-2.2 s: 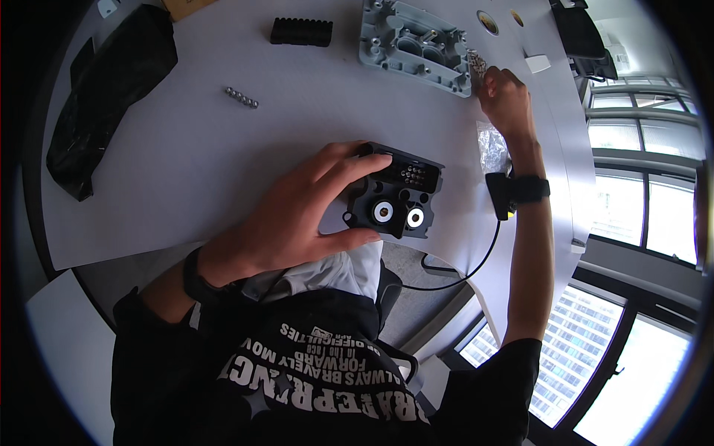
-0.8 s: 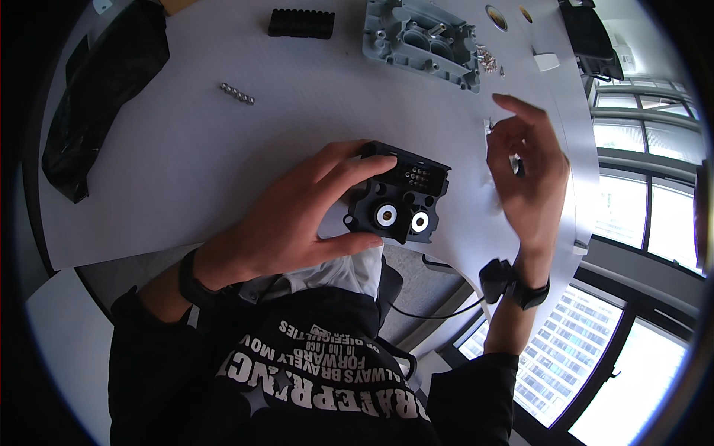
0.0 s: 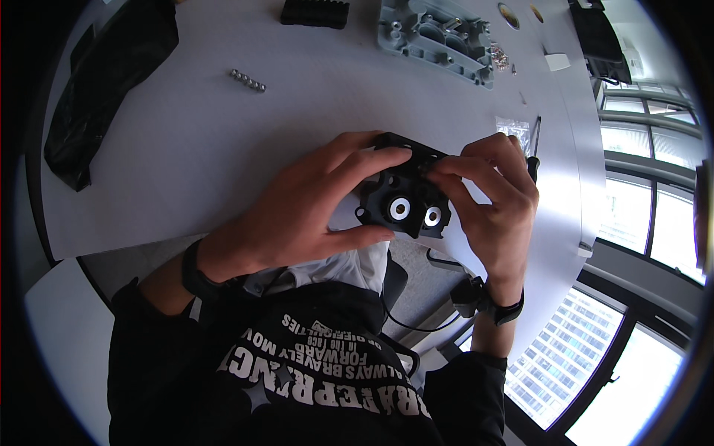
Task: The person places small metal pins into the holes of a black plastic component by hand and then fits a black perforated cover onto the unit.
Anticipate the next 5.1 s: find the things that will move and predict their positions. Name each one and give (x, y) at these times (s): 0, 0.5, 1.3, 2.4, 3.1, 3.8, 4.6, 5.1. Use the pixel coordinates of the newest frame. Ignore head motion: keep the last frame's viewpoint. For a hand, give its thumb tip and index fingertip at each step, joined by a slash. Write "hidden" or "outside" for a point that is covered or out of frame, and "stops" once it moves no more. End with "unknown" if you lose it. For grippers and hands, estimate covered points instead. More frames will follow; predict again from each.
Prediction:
small metal pin: (522, 97) (522, 97) (522, 97) (436, 172) (429, 172) hidden hidden hidden
small metal pin: hidden hidden hidden hidden hidden (512, 76) (481, 115) (433, 174)
right hand: (438, 174)/(443, 161) (447, 174)/(452, 160) (533, 113)/(536, 101) (450, 184)/(448, 170) (448, 189)/(441, 172) (513, 75)/(515, 65) (523, 111)/(514, 101) (458, 181)/(446, 158)

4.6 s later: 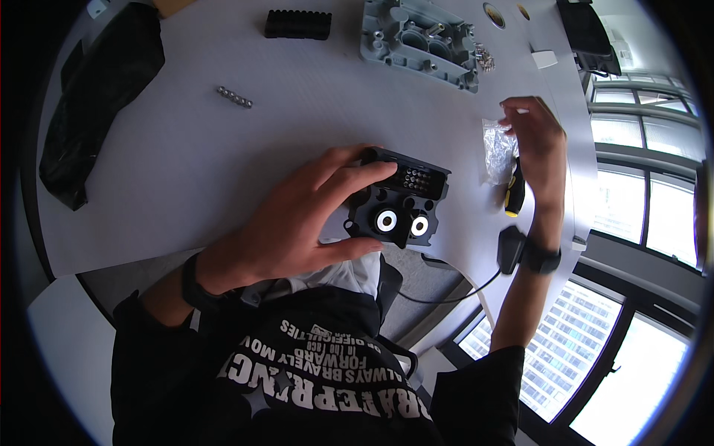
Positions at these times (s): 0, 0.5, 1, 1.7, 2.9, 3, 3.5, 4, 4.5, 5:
small metal pin: (470, 120) (423, 183) (418, 180) hidden hidden hidden hidden hidden hidden hidden
small metal pin: hidden hidden hidden hidden hidden (478, 152) (411, 171) hidden hidden hidden
left hand: (379, 246)/(395, 165) (371, 246)/(392, 166) (380, 247)/(391, 148) (378, 244)/(391, 153) (375, 244)/(391, 156) (376, 244)/(390, 156) (380, 244)/(393, 155) (376, 245)/(392, 159) stops
right hand: (512, 114)/(503, 104) (448, 188)/(435, 166) (437, 190)/(431, 170) (498, 102)/(499, 76) (509, 106)/(510, 96) (479, 149)/(484, 136) (424, 179)/(426, 170) (506, 100)/(509, 77) (514, 90)/(514, 89) (449, 184)/(445, 172)

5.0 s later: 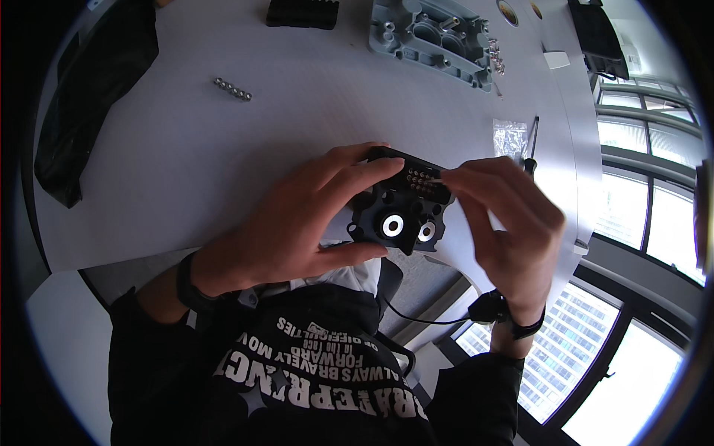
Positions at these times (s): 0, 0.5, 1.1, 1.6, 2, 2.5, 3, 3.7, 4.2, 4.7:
small metal pin: hidden hidden hidden hidden (428, 173) (408, 170) hidden hidden hidden hidden
small metal pin: hidden hidden hidden hidden hidden hidden hidden hidden (498, 70) (480, 144)
right hand: (457, 187)/(454, 176) (439, 198)/(436, 179) (498, 102)/(499, 83) (510, 97)/(510, 92) (438, 184)/(443, 170) (425, 186)/(423, 170) (491, 134)/(498, 120) (498, 71)/(498, 62) (503, 68)/(502, 63) (498, 129)/(500, 118)

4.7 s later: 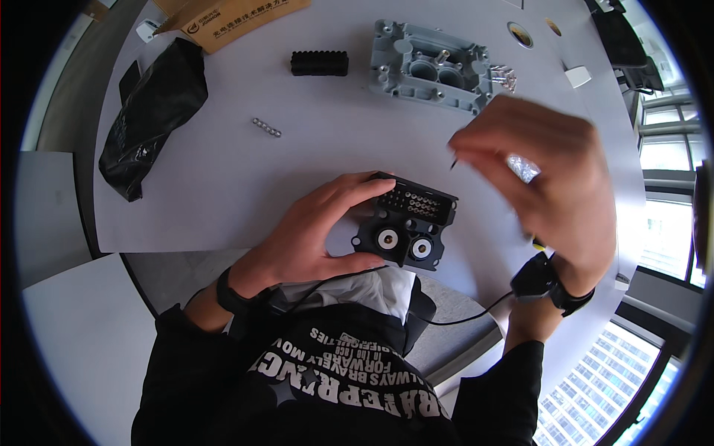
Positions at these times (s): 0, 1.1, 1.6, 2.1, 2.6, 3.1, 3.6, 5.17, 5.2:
small metal pin: hidden (506, 111) (506, 111) (506, 111) (512, 109) (516, 109) (528, 112) hidden hidden
right hand: (472, 149)/(470, 137) (420, 205)/(400, 186) (427, 203)/(409, 183) (412, 207)/(405, 189) (512, 117)/(509, 102) (517, 107)/(518, 98) (534, 102)/(528, 97) (522, 105)/(515, 75) (521, 106)/(516, 75)

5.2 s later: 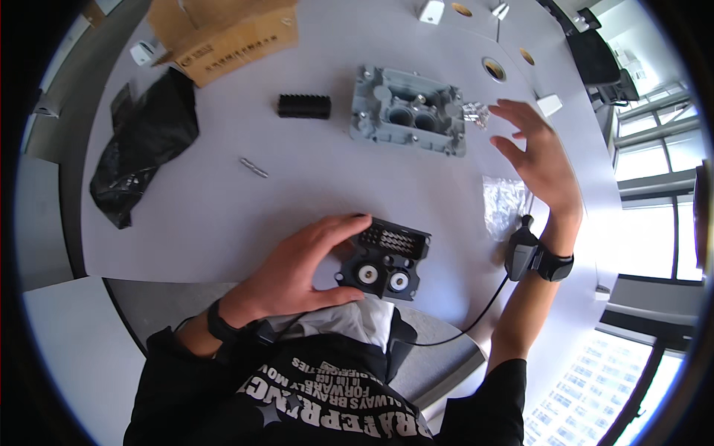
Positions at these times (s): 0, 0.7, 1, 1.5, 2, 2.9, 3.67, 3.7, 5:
small metal pin: hidden hidden hidden hidden (500, 136) (375, 232) hidden hidden hidden
left hand: (360, 295)/(365, 216) (357, 287)/(361, 210) (361, 286)/(363, 210) (365, 288)/(370, 216) (361, 287)/(362, 207) (364, 292)/(367, 212) (366, 292)/(370, 209) (363, 293)/(368, 210) (362, 295)/(357, 200)
right hand: (493, 141)/(489, 111) (483, 146)/(475, 121) (483, 151)/(481, 134) (489, 146)/(487, 145) (506, 137)/(501, 131) (388, 231)/(390, 223) (442, 194)/(430, 182) (453, 184)/(443, 169) (478, 145)/(476, 138)

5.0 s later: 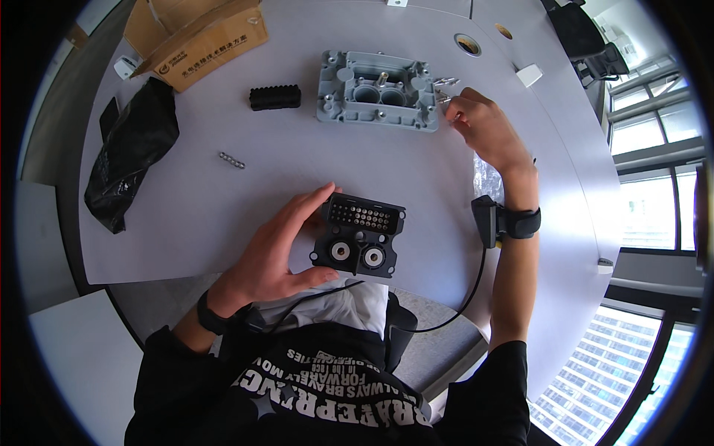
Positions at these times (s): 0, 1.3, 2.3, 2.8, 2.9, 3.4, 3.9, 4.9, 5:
black plastic component with two metal rings: (359, 235) (360, 234) (360, 235) (355, 239) (351, 240) (345, 235) (341, 240) (343, 231) (342, 228)
smartphone: (109, 117) (109, 117) (109, 117) (109, 117) (109, 117) (109, 117) (111, 112) (250, 332) (250, 302)
small metal pin: hidden (415, 137) (346, 216) hidden hidden hidden hidden hidden hidden
left hand: (340, 275)/(328, 180) (341, 270)/(332, 180) (344, 269)/(335, 182) (349, 264)/(341, 183) (345, 267)/(335, 184) (80, 88)/(65, 90) (122, 102)/(107, 107) (259, 364)/(243, 283) (259, 335)/(248, 274)
right hand: (456, 121)/(453, 114) (435, 134)/(426, 125) (363, 214)/(356, 209) (359, 274)/(341, 201) (360, 275)/(337, 203) (358, 269)/(336, 196) (351, 271)/(330, 195) (350, 256)/(324, 184) (349, 250)/(317, 176)

